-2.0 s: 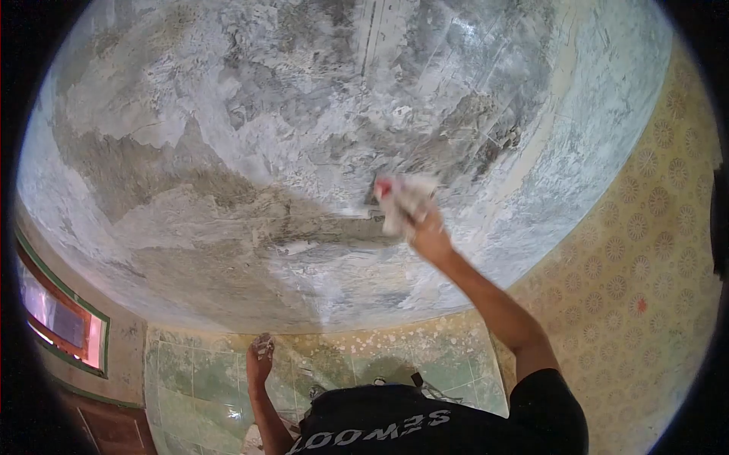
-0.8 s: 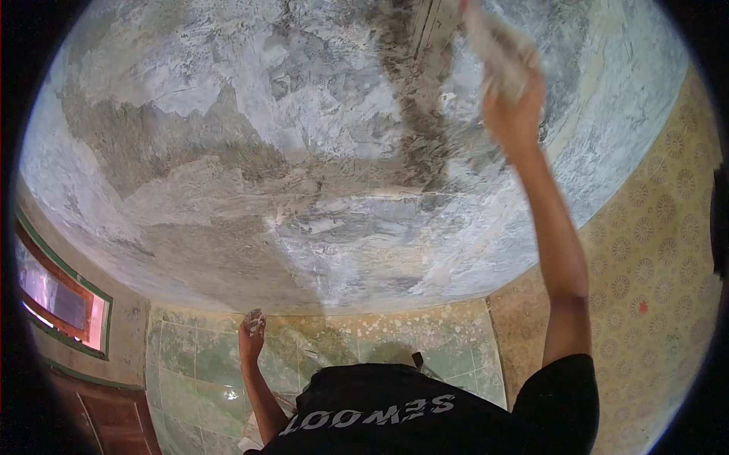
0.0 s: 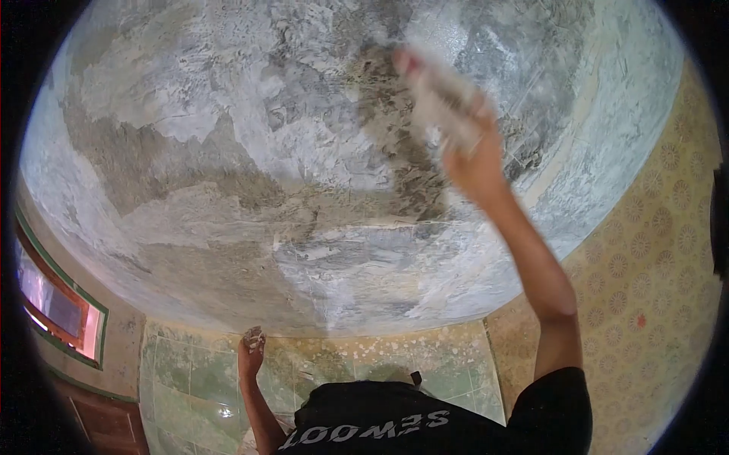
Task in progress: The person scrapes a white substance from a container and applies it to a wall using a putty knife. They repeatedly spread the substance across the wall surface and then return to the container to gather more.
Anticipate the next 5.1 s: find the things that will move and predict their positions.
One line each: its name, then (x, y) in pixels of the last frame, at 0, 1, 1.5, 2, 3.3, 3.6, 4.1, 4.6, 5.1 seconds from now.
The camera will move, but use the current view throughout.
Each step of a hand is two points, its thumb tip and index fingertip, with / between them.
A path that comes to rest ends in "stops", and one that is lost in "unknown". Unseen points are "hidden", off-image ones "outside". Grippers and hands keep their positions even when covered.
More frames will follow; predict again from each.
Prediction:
red putty knife: (440, 93) (475, 21) (354, 161) (332, 210) outside (311, 215) (428, 119) (512, 107) (401, 292)
left hand: (262, 338)/(258, 330) (281, 345)/(277, 336) (272, 349)/(267, 340) (259, 352)/(253, 344) (221, 338)/(218, 331) (225, 341)/(224, 334) (248, 335)/(245, 328) (286, 344)/(283, 335) (331, 353)/(328, 345)
right hand: (438, 127)/(423, 85) (467, 32)/outside (370, 189)/(334, 164) (335, 234)/(311, 223) (396, 23)/outside (338, 221)/(298, 213) (425, 159)/(421, 136) (499, 151)/(495, 131) (411, 304)/(391, 292)

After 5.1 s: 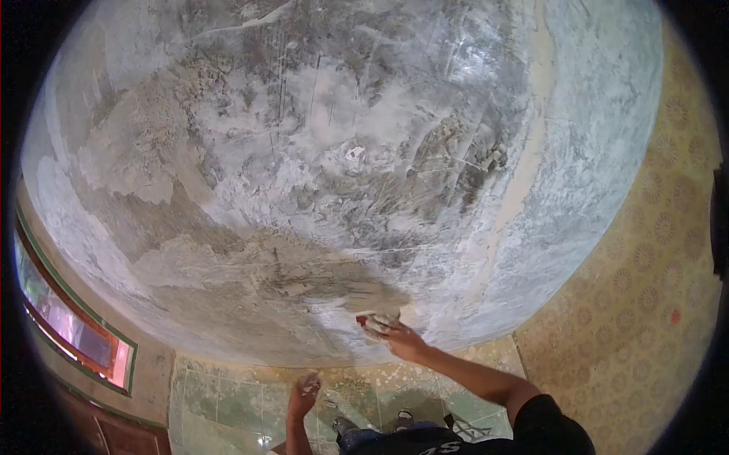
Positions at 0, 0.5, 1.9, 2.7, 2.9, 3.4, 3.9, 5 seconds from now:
red putty knife: (377, 324) (393, 342) (451, 301) (470, 138) (448, 255) (476, 136) (445, 263) (446, 123)
left hand: (317, 383)/(315, 375) (380, 365)/(385, 366) (435, 324)/(432, 318) (467, 176)/(456, 168) (451, 270)/(444, 264) (476, 170)/(457, 162) (444, 284)/(435, 279) (439, 169)/(419, 157)
right hand: (390, 335)/(364, 324) (401, 364)/(391, 347) (474, 319)/(469, 314) (518, 303)/(512, 292) (523, 305)/(517, 294) (523, 307)/(517, 297) (531, 310)/(526, 298) (518, 311)/(513, 299)

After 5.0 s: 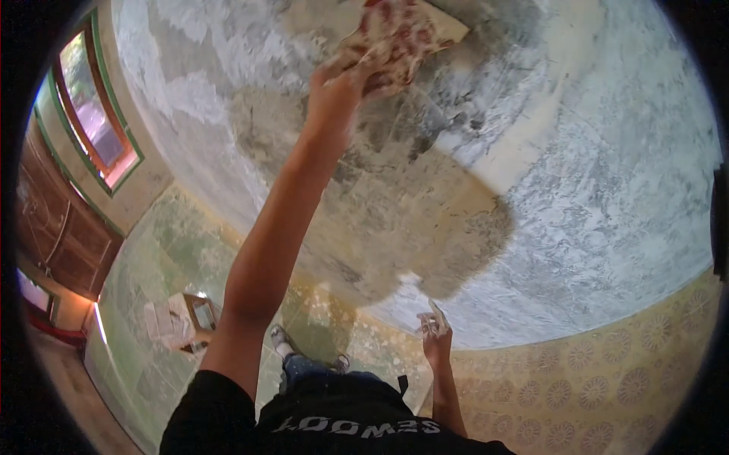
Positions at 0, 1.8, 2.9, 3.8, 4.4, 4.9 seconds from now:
red putty knife: (404, 36) (326, 155) (305, 196) (304, 58) (301, 163) (323, 160)
left hand: (361, 72)/(363, 60) (296, 178)/(315, 163) (292, 212)/(293, 207) (271, 87)/(282, 83) (285, 174)/(289, 165) (297, 193)/(301, 178)
right hand: (424, 318)/(431, 303) (423, 338)/(431, 321) (419, 344)/(425, 327) (415, 336)/(420, 318) (425, 349)/(432, 333) (415, 339)/(420, 322)

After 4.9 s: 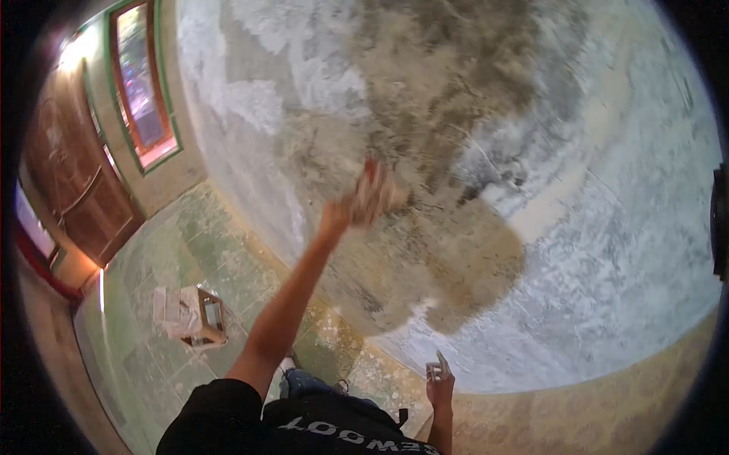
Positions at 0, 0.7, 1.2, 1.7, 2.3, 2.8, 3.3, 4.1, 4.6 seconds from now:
red putty knife: (377, 191) (357, 100) (304, 146) (288, 193) (303, 72) (271, 189) (309, 181) (343, 175) (359, 135)
left hand: (348, 216)/(354, 204) (334, 123)/(341, 120) (288, 159)/(297, 157) (283, 192)/(289, 191) (285, 88)/(294, 86) (262, 195)/(268, 193) (294, 188)/(301, 185) (324, 188)/(330, 183) (330, 156)/(336, 149)
right hand: (430, 367)/(438, 352) (395, 337)/(403, 321) (341, 310)/(351, 294) (327, 294)/(338, 278) (321, 284)/(332, 270) (327, 294)/(340, 280) (345, 324)/(359, 308) (387, 323)/(399, 306) (402, 319)/(413, 303)

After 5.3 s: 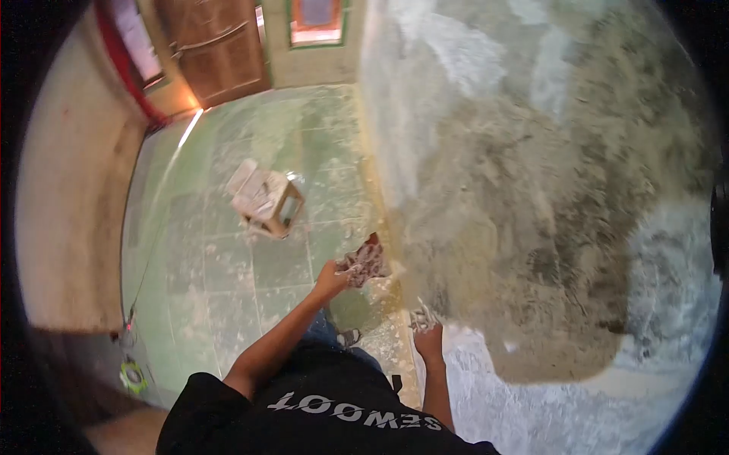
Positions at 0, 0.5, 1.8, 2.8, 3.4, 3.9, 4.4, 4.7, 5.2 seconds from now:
red putty knife: (367, 260) (330, 251) (169, 198) (133, 185) (118, 178) (136, 134) (174, 90) (196, 96) (197, 80)
left hand: (352, 272)/(349, 269) (321, 268)/(324, 267) (172, 228)/(175, 227) (139, 203)/(141, 204) (102, 246)/(107, 247) (100, 196)/(105, 197) (114, 132)/(118, 134) (138, 90)/(141, 93) (204, 44)/(207, 48)
right hand: (416, 322)/(420, 306) (343, 294)/(345, 276) (185, 196)/(183, 191) (141, 177)/(140, 180) (125, 179)/(123, 174) (142, 125)/(140, 128) (181, 83)/(182, 83) (195, 97)/(202, 96) (190, 81)/(196, 85)

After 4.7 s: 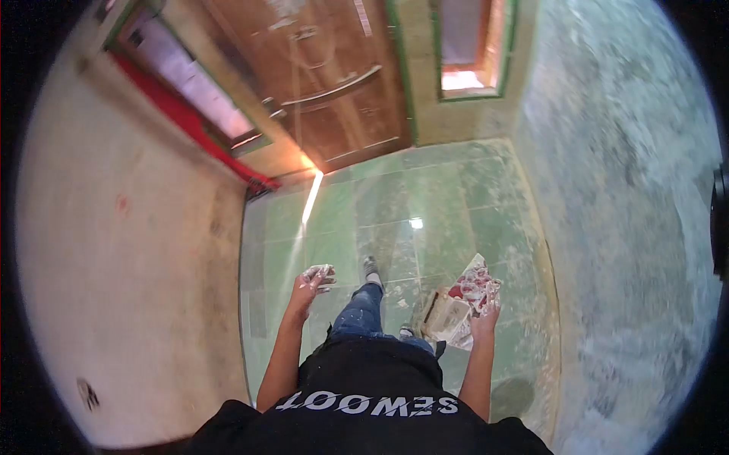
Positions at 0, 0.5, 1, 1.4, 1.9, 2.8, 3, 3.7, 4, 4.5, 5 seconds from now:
red putty knife: (474, 283) (492, 272) (460, 319) (448, 327) (437, 302) (438, 305) (436, 304) (439, 305) (442, 306) (446, 301) (445, 301)
translucent plastic putty container: (458, 330) (458, 330) (458, 330) (458, 330) (458, 330) (439, 301) stops
left hand: (326, 271)/(331, 270) (422, 147)/(426, 154) (492, 174)/(494, 183) (518, 201)/(517, 209) (501, 291)/(498, 293) (461, 285)/(465, 289) stops
right hand: (482, 292)/(485, 283) (494, 286)/(499, 286) (445, 334)/(454, 335) (439, 341)/(439, 335) (428, 310)/(429, 308) (437, 309)/(432, 311) (435, 307)/(430, 312) (439, 308)/(437, 309) (444, 308)/(442, 310) (447, 301)/(448, 304) (450, 303)/(451, 304)

